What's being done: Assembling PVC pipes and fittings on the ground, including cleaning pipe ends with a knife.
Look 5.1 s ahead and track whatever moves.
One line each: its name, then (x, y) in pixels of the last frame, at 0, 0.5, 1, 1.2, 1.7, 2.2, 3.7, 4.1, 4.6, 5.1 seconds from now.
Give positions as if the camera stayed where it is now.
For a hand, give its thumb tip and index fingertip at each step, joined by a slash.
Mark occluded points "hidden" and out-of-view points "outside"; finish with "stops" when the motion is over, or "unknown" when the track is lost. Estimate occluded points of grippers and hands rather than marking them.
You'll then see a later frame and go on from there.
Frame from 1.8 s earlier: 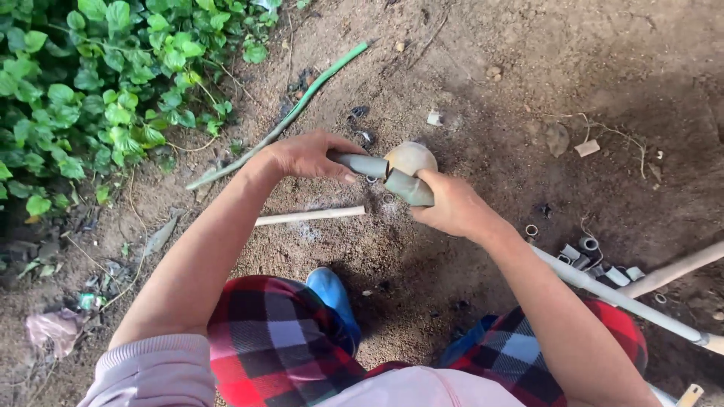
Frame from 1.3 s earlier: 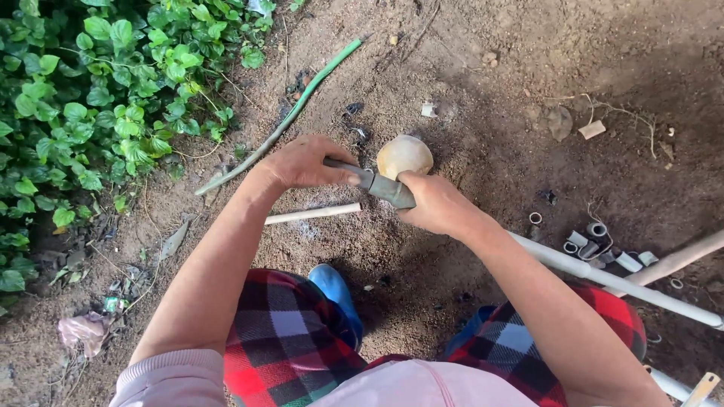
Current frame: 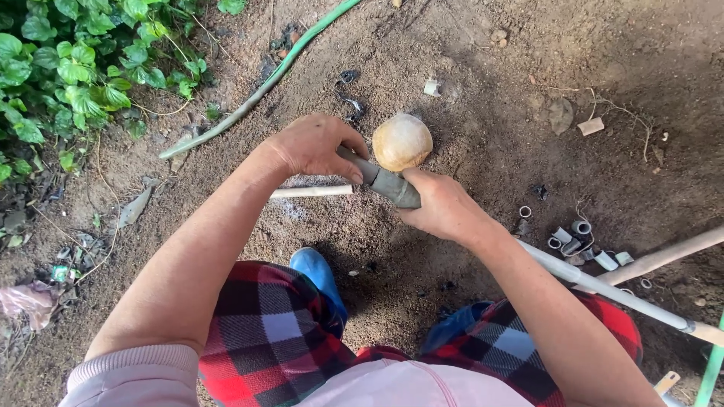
short grey PVC pipe piece: (353, 163) (361, 156) (367, 163) (368, 162) (370, 161) (371, 153) (363, 148) (368, 151) (324, 176) (320, 194)
stepped grey PVC coupling: (395, 188) (401, 180) (405, 179) (406, 179) (417, 184) (422, 175) (419, 170) (422, 171) (406, 174) (410, 187)
long jointed PVC pipe with tan section: (600, 287) (615, 288) (632, 296) (638, 296) (641, 295) (647, 294) (653, 289) (647, 289) (692, 307) outside
left hand: (366, 183)/(366, 159) (370, 178)/(375, 160) (390, 185)/(381, 166) (396, 184)/(388, 160) (395, 183)/(389, 159) (397, 172)/(396, 141) (383, 170)/(397, 138) (390, 173)/(406, 132) (371, 176)/(384, 148) (371, 188)/(382, 164)
right hand: (401, 214)/(401, 190) (405, 207)/(408, 183) (402, 208)/(411, 185) (402, 207)/(412, 183) (439, 225)/(444, 196) (447, 220)/(459, 198) (474, 227)/(490, 218) (460, 217)/(458, 192) (449, 223)/(453, 209) (468, 223)/(462, 220)

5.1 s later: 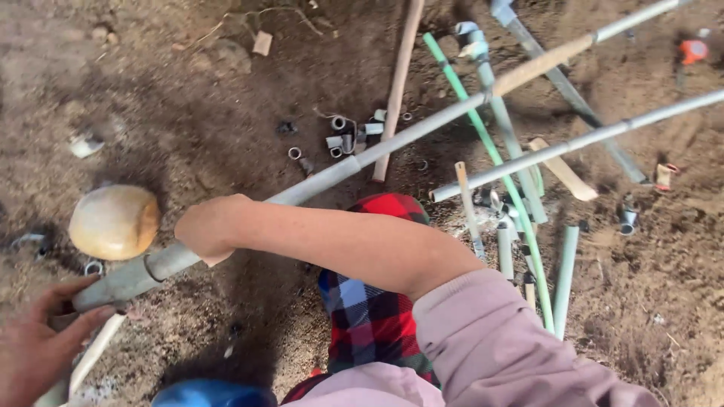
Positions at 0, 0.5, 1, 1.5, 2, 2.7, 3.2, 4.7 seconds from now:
short grey PVC pipe piece: (51, 390) (126, 327) (117, 323) (107, 319) (96, 313) (71, 289) (85, 283) (128, 253)
stepped grey PVC coupling: (134, 278) (190, 231) (190, 223) (163, 224) (168, 212) (188, 220) (191, 223) (174, 248)
long jointed PVC pipe with tan section: (436, 122) (465, 99) (514, 93) (428, 139) (401, 140) (398, 155) (394, 160) (394, 160)
left hand: (109, 312)/(96, 280) (166, 260)/(152, 224) (168, 256)/(155, 214) (164, 239)/(124, 193) (127, 236)/(102, 210) (81, 251)/(49, 242) (107, 266)/(100, 233) (177, 267)/(146, 229)
right hand: (210, 252)/(207, 253) (270, 214)/(256, 203) (269, 206)/(269, 195) (268, 209)/(257, 176) (255, 212)/(234, 169) (267, 226)/(253, 188) (268, 228)/(254, 192) (275, 239)/(262, 199)

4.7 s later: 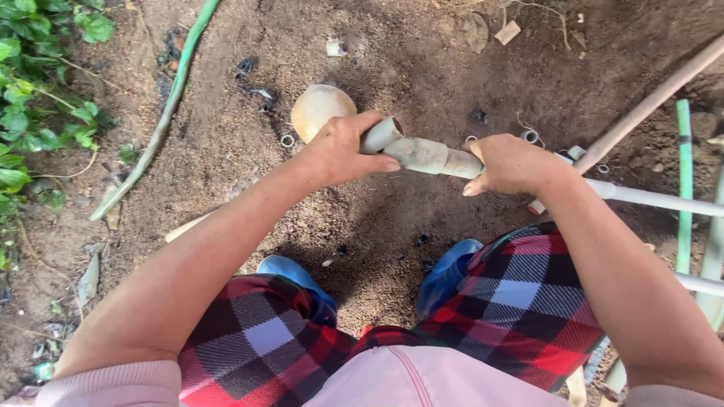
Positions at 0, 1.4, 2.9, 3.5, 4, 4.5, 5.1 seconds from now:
short grey PVC pipe piece: (371, 140) (238, 138) (367, 137) (385, 150) (376, 138) (381, 140) (375, 159)
stepped grey PVC coupling: (428, 156) (297, 153) (246, 252) stops
long jointed PVC pipe with tan section: (645, 197) (612, 205) (635, 196) (641, 200) (638, 200) stops
left hand: (398, 173)/(389, 131) (268, 150)/(261, 150) (380, 159)/(376, 133) (396, 175)/(398, 151) (398, 169)/(383, 140) (391, 171)/(385, 154) (390, 173)/(391, 150)
right hand: (463, 200)/(466, 162) (467, 192)/(479, 173) (496, 178)/(468, 166) (494, 183)/(462, 161) (492, 184)/(466, 165) (496, 183)/(467, 167) (491, 186)/(461, 163)

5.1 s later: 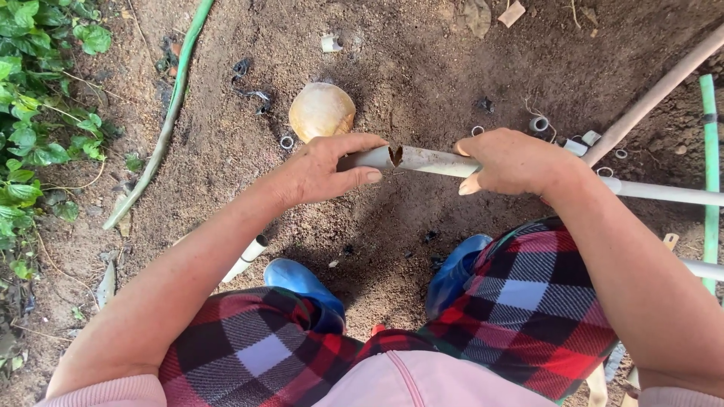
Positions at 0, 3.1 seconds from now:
short grey PVC pipe piece: (362, 159) (347, 257)
long jointed PVC pipe with tan section: (645, 191) outside
left hand: (381, 172)/(383, 147) (556, 211)/(577, 176)
right hand: (491, 180)/(460, 156) outside

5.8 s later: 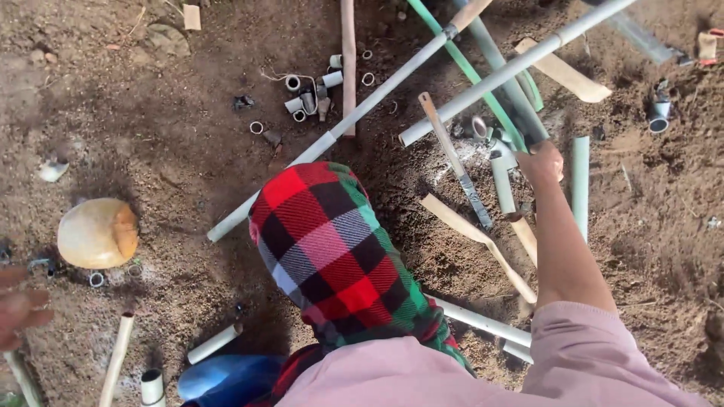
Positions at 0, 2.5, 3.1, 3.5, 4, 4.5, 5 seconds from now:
grey PVC pipe with valve: (506, 79) hidden hidden hidden outside outside outside
grey PVC elbow fitting: hidden hidden hidden hidden hidden outside (175, 188)
long pale grey PVC pipe: (532, 57) hidden hidden outside stops

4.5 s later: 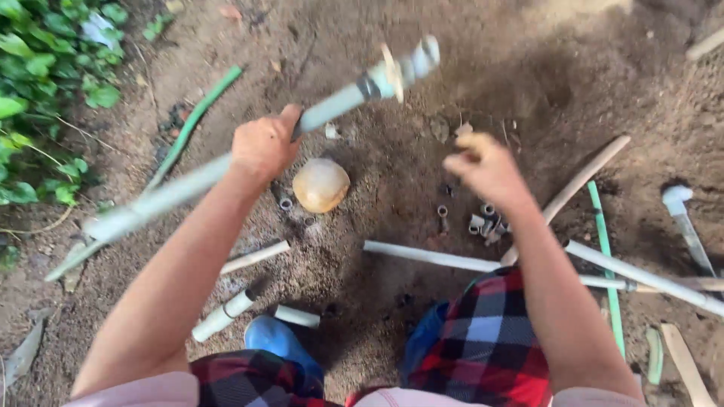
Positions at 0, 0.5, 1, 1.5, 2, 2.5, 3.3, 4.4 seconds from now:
long jointed PVC pipe with tan section: (583, 279) (583, 279) (583, 279) (583, 279) (583, 279) (583, 279) (583, 279) (628, 236)
grey PVC pipe with valve: (243, 159) (259, 165) (271, 199) (278, 191) (273, 215) (217, 224) (252, 213) (252, 213)
grey PVC elbow fitting: (424, 54) (453, 223) (450, 203) (448, 183) (482, 178) (425, 219) (342, 205) (387, 156)
left hand: (302, 142)/(292, 127) (329, 184)/(332, 180) (326, 212)/(328, 201) (319, 204)/(320, 191) (321, 230)/(320, 219) (276, 257)/(280, 247) (340, 221)/(336, 203) (399, 170)/(381, 156)
right hand: (443, 169)/(455, 148) (433, 230)/(424, 195) (436, 225)/(436, 208) (436, 204)/(434, 169) (486, 186)/(482, 174) (420, 226)/(429, 214) (377, 222)/(380, 219) (434, 196)/(417, 170)

